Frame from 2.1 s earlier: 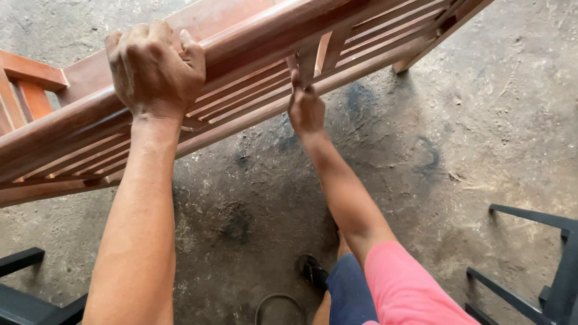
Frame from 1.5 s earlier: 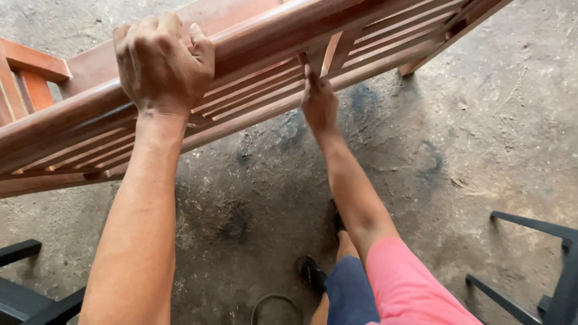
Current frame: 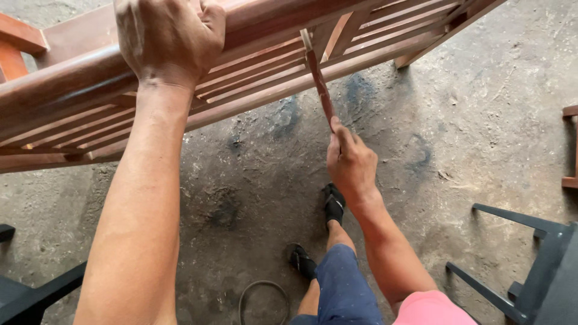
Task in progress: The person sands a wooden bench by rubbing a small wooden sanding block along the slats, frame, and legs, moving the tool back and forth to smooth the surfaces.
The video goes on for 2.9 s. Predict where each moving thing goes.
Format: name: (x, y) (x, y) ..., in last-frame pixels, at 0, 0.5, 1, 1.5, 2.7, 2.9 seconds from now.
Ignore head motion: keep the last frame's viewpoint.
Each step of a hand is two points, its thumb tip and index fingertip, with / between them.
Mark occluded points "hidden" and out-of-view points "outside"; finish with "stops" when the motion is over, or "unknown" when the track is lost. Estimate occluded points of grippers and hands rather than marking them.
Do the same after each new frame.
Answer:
thin wooden sanding stick: (318, 79) (293, 61) (311, 41) (293, 59) (245, 78) (214, 89)
left hand: (187, 6)/(180, 11) (179, 8)/(180, 27) (185, 13)/(187, 35) (191, 6)/(187, 31) (95, 58)/(100, 36) (123, 47)/(100, 11)
right hand: (333, 136)/(335, 120) (303, 90)/(303, 61) (319, 58)/(315, 35) (297, 89)/(297, 70) (253, 99)/(259, 107) (223, 115)/(223, 117)

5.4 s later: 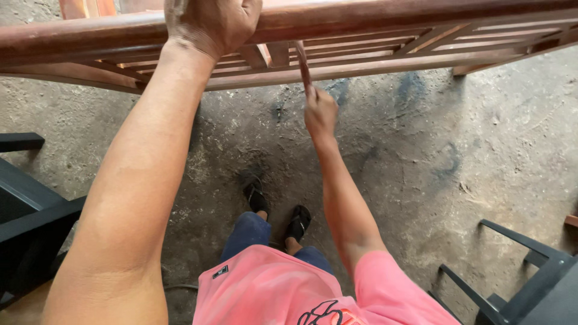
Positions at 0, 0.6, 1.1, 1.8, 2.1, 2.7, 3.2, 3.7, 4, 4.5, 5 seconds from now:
thin wooden sanding stick: (302, 58) (295, 52) (297, 64) (296, 66) (417, 37) (403, 55) (321, 96) (302, 87) (304, 70) (364, 71) (413, 62)
right hand: (311, 85)/(308, 90) (300, 75)/(296, 84) (302, 82)/(299, 95) (310, 84)/(307, 97) (410, 44)/(394, 60) (404, 63)/(395, 78) (327, 128)/(326, 130) (307, 91)/(301, 100) (309, 71)/(300, 76) (364, 77)/(355, 81) (411, 64)/(399, 74)

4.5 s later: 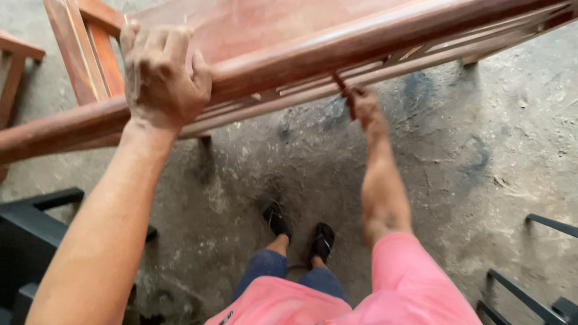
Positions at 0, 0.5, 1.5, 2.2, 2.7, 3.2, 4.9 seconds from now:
thin wooden sanding stick: (340, 83) (390, 64) (285, 131) (230, 214) (206, 264) (209, 250) (247, 159)
left hand: (182, 59)/(184, 39) (184, 58)/(185, 38) (189, 51)/(185, 40) (254, 235)/(260, 226) (231, 273)/(234, 258) (226, 272)/(225, 265) unknown
right hand: (341, 89)/(333, 94) (388, 67)/(378, 79) (307, 166)/(309, 167) (278, 250)/(276, 261) (246, 287)/(246, 283) (242, 276)/(242, 273) (250, 169)/(247, 162)

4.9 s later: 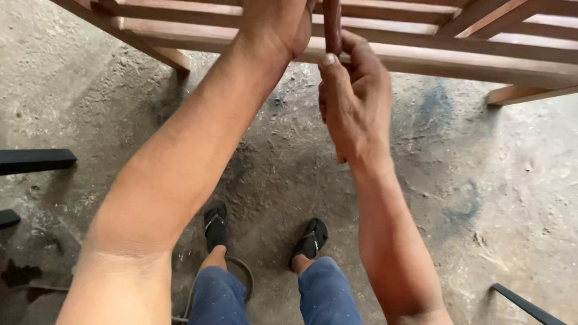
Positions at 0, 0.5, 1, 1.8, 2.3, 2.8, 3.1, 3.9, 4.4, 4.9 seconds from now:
thin wooden sanding stick: (332, 32) outside outside outside outside outside outside outside outside outside
right hand: (333, 50)/(322, 47) outside outside outside/(531, 2) outside/(555, 13) (460, 41)/(448, 47) (533, 35)/(511, 49) outside outside/(548, 35) (568, 33)/(558, 37)

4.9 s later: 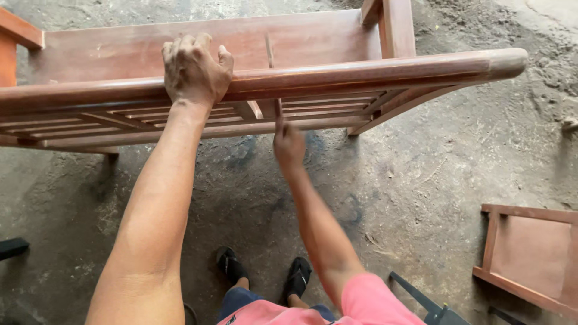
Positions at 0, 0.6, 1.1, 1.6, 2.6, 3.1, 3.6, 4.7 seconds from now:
thin wooden sanding stick: (277, 101) (297, 66) (276, 107) (292, 99) (282, 134) (280, 116) (282, 111) (397, 104)
left hand: (222, 49)/(210, 46) (219, 54)/(207, 55) (216, 46)/(207, 50) (216, 47)/(211, 57) (219, 48)/(209, 54) (221, 58)/(210, 63) (218, 57)/(213, 64) (207, 56)/(206, 67)
right hand: (281, 124)/(290, 120) (297, 109)/(295, 119) (285, 126)/(285, 130) (296, 121)/(297, 129) (286, 141)/(276, 148) (285, 133)/(285, 126) (289, 126)/(284, 121) (397, 115)/(390, 119)

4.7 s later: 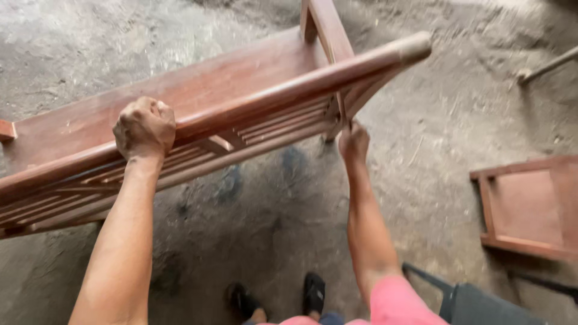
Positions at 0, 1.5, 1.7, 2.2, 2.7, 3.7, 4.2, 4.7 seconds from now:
thin wooden sanding stick: (341, 107) (329, 127) (324, 134) (333, 143) (319, 130) (236, 165) (324, 135) (325, 133)
left hand: (155, 105)/(158, 114) (322, 137)/(322, 132) (334, 146)/(331, 143) (344, 156)/(334, 148) (327, 138)/(323, 133) (255, 178)/(258, 176) (333, 149)/(334, 144) (332, 142)/(333, 134)
right hand: (344, 116)/(340, 121) (348, 116)/(351, 115) (340, 97)/(344, 86) (345, 97)/(347, 97) (343, 94)/(344, 95) (352, 95)/(350, 92) (350, 95)/(349, 89) (350, 100)/(350, 91)

